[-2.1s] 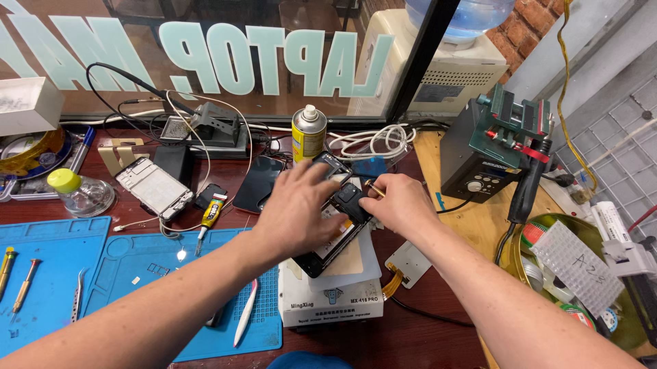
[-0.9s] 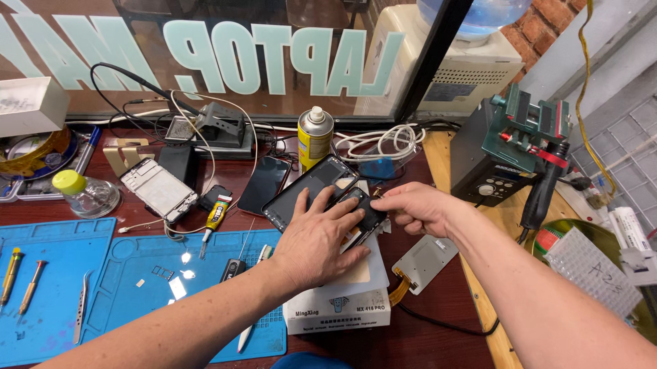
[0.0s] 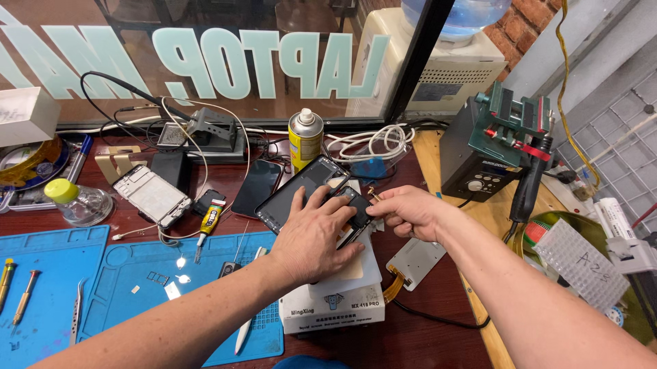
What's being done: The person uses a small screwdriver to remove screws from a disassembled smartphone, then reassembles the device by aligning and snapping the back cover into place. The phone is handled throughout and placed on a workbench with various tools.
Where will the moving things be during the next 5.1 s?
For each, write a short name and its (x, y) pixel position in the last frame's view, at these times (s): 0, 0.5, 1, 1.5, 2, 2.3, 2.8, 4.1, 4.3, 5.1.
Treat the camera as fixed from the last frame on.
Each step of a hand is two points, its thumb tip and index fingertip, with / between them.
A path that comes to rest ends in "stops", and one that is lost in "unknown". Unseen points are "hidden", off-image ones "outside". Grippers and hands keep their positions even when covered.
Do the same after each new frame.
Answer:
gold precision screwdriver: (377, 198) (386, 167) (339, 171) (373, 157) (367, 192) (349, 199) (336, 210) (343, 208) (338, 211) (350, 210)
opened smartphone body: (344, 234) (334, 239) (322, 236) (322, 236) (339, 235) (338, 234) (334, 238) (338, 235) stops
black motherboard cover plate: (355, 206) (357, 209) (356, 207) (355, 204) (358, 202) (348, 202) (349, 188) (345, 197) stops
left hand: (358, 250)/(351, 214) (355, 222)/(352, 203) (189, 218)/(191, 222) (255, 206)/(258, 211) (342, 238)/(341, 214) (344, 249)/(346, 222) (344, 250)/(338, 230) (343, 251)/(345, 225) (341, 250)/(344, 226) (342, 250)/(346, 222)
right hand: (369, 210)/(375, 208) (375, 169)/(372, 179) (323, 178)/(320, 182) (357, 166)/(357, 169) (366, 220)/(370, 201) (363, 213)/(367, 197) (354, 212)/(351, 197) (360, 217)/(361, 197) (357, 214)/(356, 200) (359, 219)/(368, 199)

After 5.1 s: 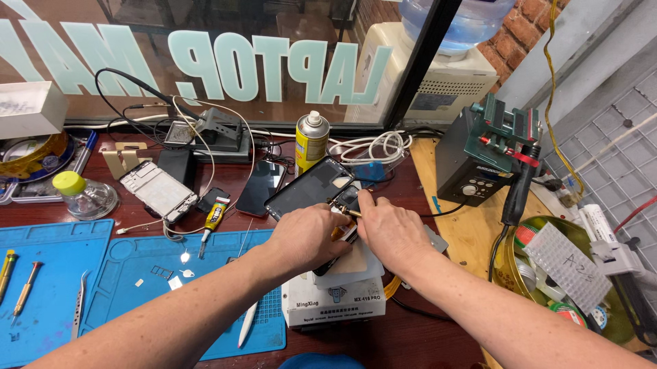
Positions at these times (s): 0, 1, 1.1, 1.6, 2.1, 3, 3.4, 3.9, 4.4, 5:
gold precision screwdriver: (352, 212) (413, 194) (413, 194) (382, 182) (398, 195) (403, 197) (389, 207) (387, 205) (395, 202) (383, 181)
black motherboard cover plate: (349, 197) (389, 197) (389, 197) (355, 181) hidden hidden hidden hidden hidden (356, 202)
left hand: (344, 250)/(349, 223) (350, 252)/(360, 224) (352, 252)/(361, 223) (357, 182)/(357, 185) (331, 253)/(354, 214) (335, 256)/(354, 220) (335, 257)/(355, 222) (334, 257)/(354, 220) (333, 257)/(355, 215) (328, 205)/(324, 180)
right hand: (361, 221)/(370, 202) (400, 198)/(412, 201) (401, 199)/(413, 201) (375, 186)/(373, 195) (395, 183)/(393, 195) (398, 188)/(393, 194) (372, 224)/(378, 217) (370, 223)/(378, 216) (381, 210)/(387, 214) (366, 194)/(369, 193)

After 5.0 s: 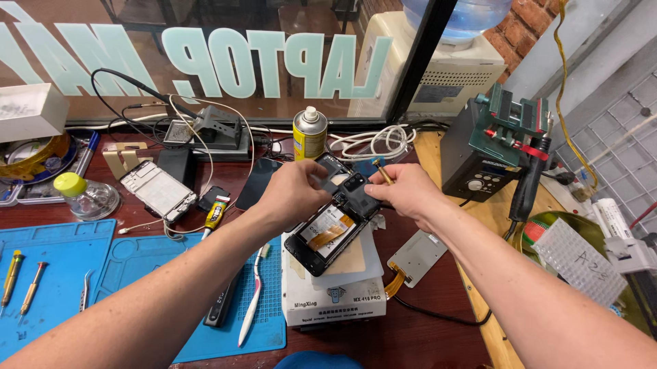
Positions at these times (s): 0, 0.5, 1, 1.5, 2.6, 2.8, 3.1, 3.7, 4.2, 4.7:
gold precision screwdriver: (384, 175) (379, 179) (373, 180) (363, 178) (383, 193) (381, 195) (381, 198) (381, 200) (402, 197) (391, 196)
opened smartphone body: (332, 231) (332, 231) (341, 224) stops
left hand: (327, 200)/(323, 175) (321, 211)/(320, 193) (346, 234)/(343, 200) (351, 243)/(345, 200) (349, 238)/(345, 202) (351, 239)/(353, 202) (353, 240)/(356, 205) (352, 242)/(355, 212) (354, 243)/(358, 213) (351, 235)/(353, 227)
right hand: (367, 189)/(370, 188) (365, 197)/(368, 192) (362, 198)/(371, 194) (352, 188)/(356, 193) (369, 207)/(374, 206) (367, 211)/(374, 206) (368, 217)/(368, 208) (368, 221)/(365, 208) (395, 208)/(389, 203) (380, 208)/(379, 200)

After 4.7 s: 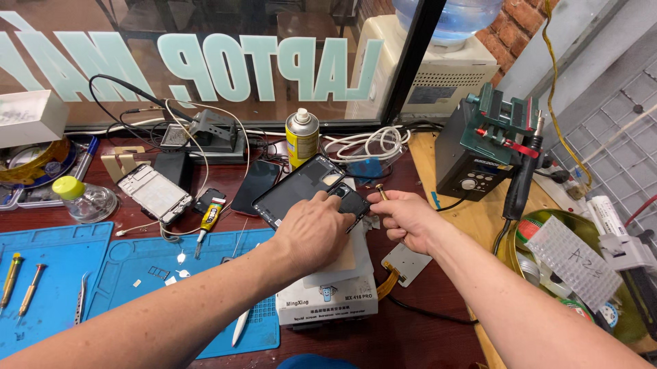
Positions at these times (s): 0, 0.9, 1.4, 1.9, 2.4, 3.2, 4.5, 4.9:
gold precision screwdriver: (384, 196) (351, 145) (360, 159) (384, 192) (387, 192) (405, 176) (380, 156) (384, 181)
opened smartphone body: (335, 228) (324, 232) (324, 232) (335, 235) (339, 245) stops
black phone back cover: (298, 189) (298, 189) (297, 194) (313, 203) (315, 214) (308, 214) stops
black motherboard cover plate: (350, 202) (363, 216) stops
left hand: (342, 234)/(345, 227) (246, 204)/(243, 208) (262, 193)/(274, 191) (286, 213)/(297, 195) (290, 214)/(296, 216) (288, 205)/(289, 206) (335, 182)/(339, 179) (342, 219)/(367, 171)
right hand: (373, 207)/(372, 200) (348, 141)/(334, 159) (346, 165)/(351, 166) (372, 204)/(373, 200) (378, 208)/(379, 202) (398, 182)/(392, 185) (380, 150)/(406, 113) (378, 179)/(391, 139)

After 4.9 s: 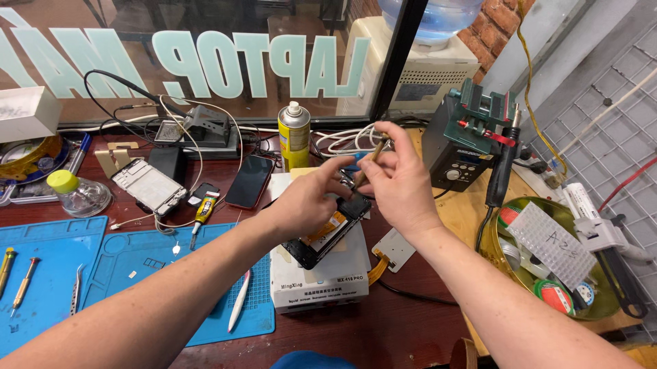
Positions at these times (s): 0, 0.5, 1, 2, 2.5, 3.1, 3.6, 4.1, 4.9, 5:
gold precision screwdriver: (369, 164) (370, 179) (367, 183) (366, 177) (364, 178) (365, 175) (368, 169) (353, 181) (354, 172) (358, 167)
left hand: (331, 203)/(353, 156) (330, 223)/(356, 171) (333, 225)/(356, 173) (332, 229)/(354, 178) (333, 227)/(354, 177) (331, 229)/(355, 178) (332, 233)/(356, 181) (277, 188)/(280, 183) (284, 186)/(287, 188) (284, 174)/(283, 174)
right hand: (363, 162)/(375, 124) (362, 187)/(366, 154) (356, 195)/(365, 159) (360, 184)/(363, 163) (361, 184)/(360, 159) (359, 182)/(360, 156) (361, 173)/(368, 145) (353, 167)/(363, 143) (355, 161)/(365, 142) (362, 155)/(375, 135)

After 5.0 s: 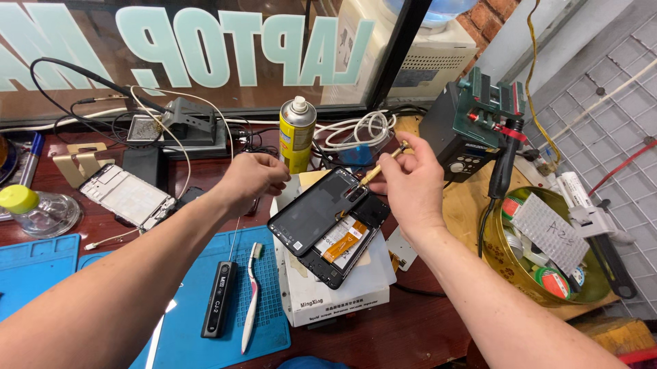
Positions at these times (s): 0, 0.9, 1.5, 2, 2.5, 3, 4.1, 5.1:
gold precision screwdriver: (377, 170) (391, 140) (405, 148) (400, 161) (392, 169) (390, 171) (386, 174) (382, 177)
opened smartphone body: (344, 242) (344, 242) (344, 242) (344, 242) (344, 242) (344, 242) (353, 231) (358, 230)
black phone back cover: (316, 210) (316, 210) (316, 210) (318, 228) (312, 226) (310, 226) (318, 206) (318, 206)
left hand: (287, 176)/(286, 176) (338, 168)/(342, 160) (348, 175)/(351, 167) (351, 190)/(391, 142) (355, 189)/(389, 145) (355, 189)/(387, 149) (359, 258)/(345, 253) (357, 257)/(346, 251)
right hand: (383, 157)/(394, 134) (404, 125)/(418, 97) (416, 139)/(425, 102) (403, 148)/(406, 120) (395, 161)/(396, 134) (396, 163)/(395, 137) (385, 164)/(383, 137) (380, 163)/(379, 141)

